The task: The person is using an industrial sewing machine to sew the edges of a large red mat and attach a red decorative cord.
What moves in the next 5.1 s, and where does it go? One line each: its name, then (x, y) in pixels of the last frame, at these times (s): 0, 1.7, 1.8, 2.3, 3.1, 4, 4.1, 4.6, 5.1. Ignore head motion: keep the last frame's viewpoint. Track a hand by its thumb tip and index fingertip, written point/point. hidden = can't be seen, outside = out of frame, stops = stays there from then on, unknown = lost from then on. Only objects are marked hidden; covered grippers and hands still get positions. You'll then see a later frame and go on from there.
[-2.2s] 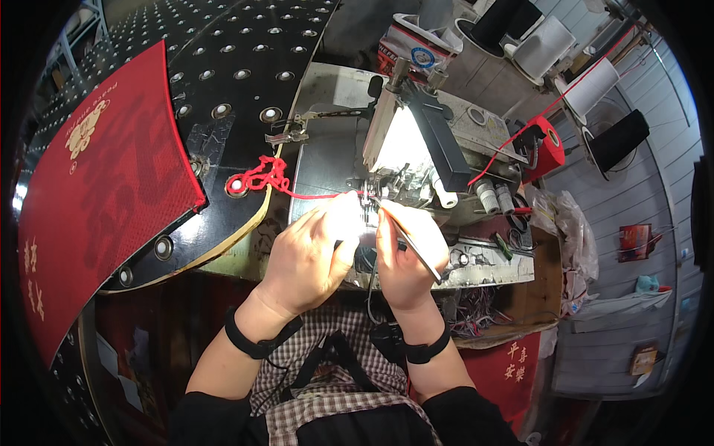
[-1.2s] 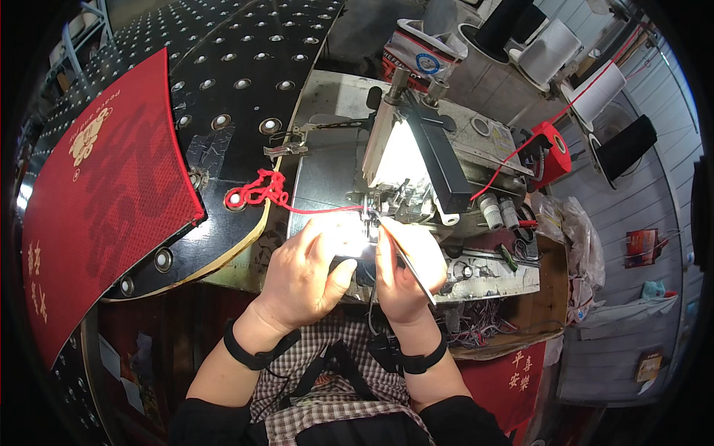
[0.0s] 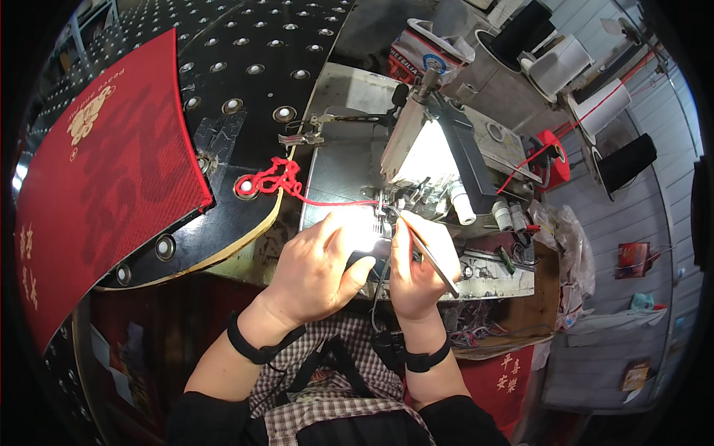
metal tweezers: (428, 254) (449, 248) (451, 246) (451, 243) (452, 239) (455, 238) (460, 244) (453, 265) (450, 276)
left hand: (370, 264)/(359, 230) (379, 267)/(368, 231) (378, 267)/(367, 231) (377, 268)/(366, 231) (377, 267)/(365, 232) (377, 267)/(365, 231) (373, 259)/(364, 229) (356, 233)/(361, 216) (358, 225)/(365, 233)
right hand: (399, 223)/(406, 213) (410, 219)/(413, 209) (411, 216)/(414, 207) (408, 215)/(412, 205) (410, 213)/(414, 206) (411, 213)/(415, 205) (413, 214)/(417, 206) (401, 251)/(407, 238) (405, 264)/(412, 247)

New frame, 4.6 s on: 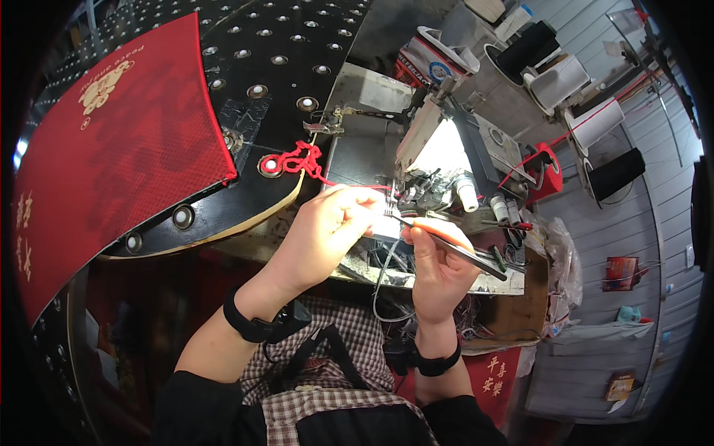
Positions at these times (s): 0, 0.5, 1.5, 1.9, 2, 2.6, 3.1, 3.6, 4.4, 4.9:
metal tweezers: (455, 250) (453, 258) (451, 261) (472, 258) (470, 254) (449, 246) (445, 246) stops
left hand: (370, 215)/(374, 201) (372, 209)/(377, 217) (375, 214)/(381, 222) (360, 199)/(360, 202) (369, 206)/(374, 198) (376, 218)/(377, 203) stops
right hand: (409, 234)/(415, 223) (414, 244)/(421, 230) (410, 243)/(415, 234) (435, 235)/(437, 227) (436, 232)/(439, 224) (424, 219)/(428, 207) (419, 218)/(422, 207) stops

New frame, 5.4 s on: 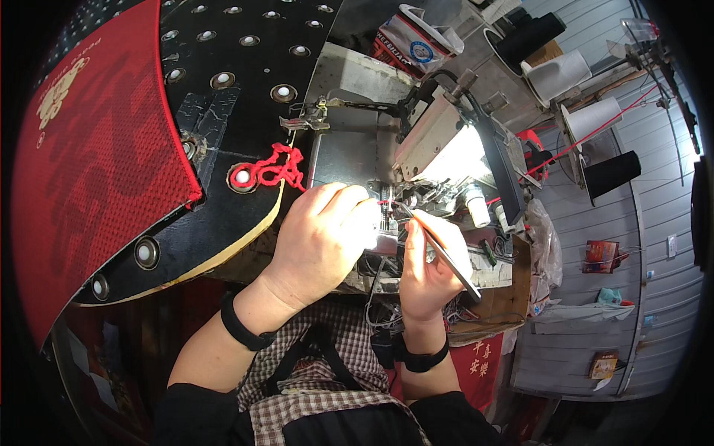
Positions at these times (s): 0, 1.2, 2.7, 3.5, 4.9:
metal tweezers: (442, 255) (444, 251) (448, 248) (449, 249) (441, 187)
right hand: (415, 224)/(419, 214) (418, 226)/(422, 213) (420, 221)/(424, 209) (418, 221)/(425, 211) (408, 193)/(413, 187)

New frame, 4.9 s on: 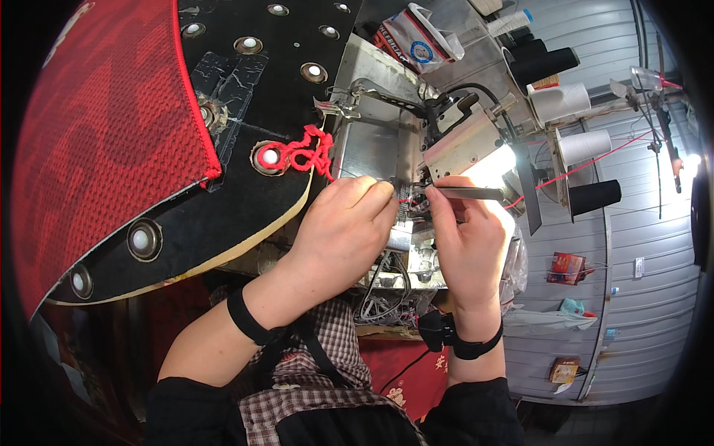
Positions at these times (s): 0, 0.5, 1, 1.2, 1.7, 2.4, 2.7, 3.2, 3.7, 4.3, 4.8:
metal tweezers: (463, 193) (466, 193) (492, 205) (491, 210) (511, 269) (482, 275) (457, 244) (455, 241) hidden hidden hidden
red cord: (306, 153) (306, 153) (306, 153) (306, 153) (306, 153) (306, 153) (306, 153) (273, 145) (261, 138) (356, 139) (309, 149)
left hand: (376, 225)/(391, 201) (375, 226)/(391, 201) (386, 210)/(395, 190) (398, 194)/(405, 184) (391, 137)/(388, 144) (354, 187)/(361, 167) (353, 177)/(346, 162) (344, 145)/(330, 137) (344, 130)/(327, 123) (334, 100)/(325, 95) (292, 115)/(294, 99)
right hand: (431, 194)/(435, 189) (433, 194)/(436, 190) (450, 192)/(451, 190) (449, 200)/(451, 195) (491, 264)/(502, 253) (484, 276)/(478, 278) (446, 256)/(451, 251) (454, 247)/(464, 242) (463, 256)/(471, 247) (466, 262)/(473, 254) (484, 287)/(491, 275)

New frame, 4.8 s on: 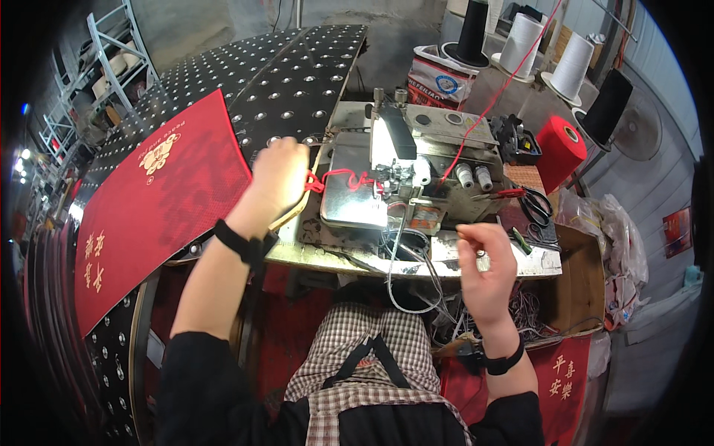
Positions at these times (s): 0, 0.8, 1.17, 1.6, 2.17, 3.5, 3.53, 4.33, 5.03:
large red mat with gold print: (155, 198) (155, 198) (155, 198) (155, 198) (155, 198) (150, 206) (150, 206) (143, 206) (155, 247)
metal presser foot arm: hidden (340, 166) (358, 157) (384, 146) (384, 155) hidden hidden hidden hidden
left hand: (305, 169)/(305, 160) (354, 198)/(354, 193) (359, 189)/(362, 177) (371, 203)/(370, 175) (372, 199)/(372, 179) (246, 221)/(243, 195) (234, 225)/(229, 196) (161, 272)/(158, 251) (222, 355)/(221, 347)
right hand: (459, 240)/(459, 225) (342, 151)/(343, 142) (368, 158)/(369, 155) (375, 107)/(385, 102) (379, 120)/(383, 112) (427, 295)/(406, 252) (428, 333)/(410, 297) (264, 307)/(259, 302) (211, 220)/(214, 224)

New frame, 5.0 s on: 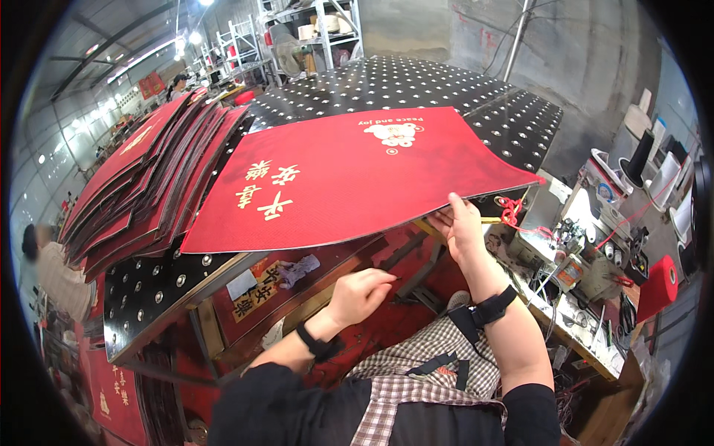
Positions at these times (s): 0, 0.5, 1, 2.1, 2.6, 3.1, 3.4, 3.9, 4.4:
metal tweezers: (600, 320) (600, 320) (600, 320) (661, 221) (660, 209) (655, 211) (662, 208) hidden hidden
large red mat with gold print: (351, 178) (393, 176) (385, 193) (357, 213) (357, 223) (354, 225) (354, 226) (356, 226) (346, 222)
left hand: (385, 284)/(389, 278) (289, 124)/(283, 115) (292, 176)/(299, 154) (244, 231)/(261, 223) (248, 230)/(264, 222) (252, 254)/(240, 231) (255, 255)/(245, 229) (264, 238)/(272, 222) (242, 235)/(243, 223)
right hand: (453, 186)/(443, 192) (459, 241)/(459, 222) (516, 278)/(507, 279) (657, 220)/(658, 223) (655, 211)/(661, 211) (650, 213)/(656, 214) (656, 211)/(661, 211) (640, 217)/(643, 227) (604, 332)/(605, 330)

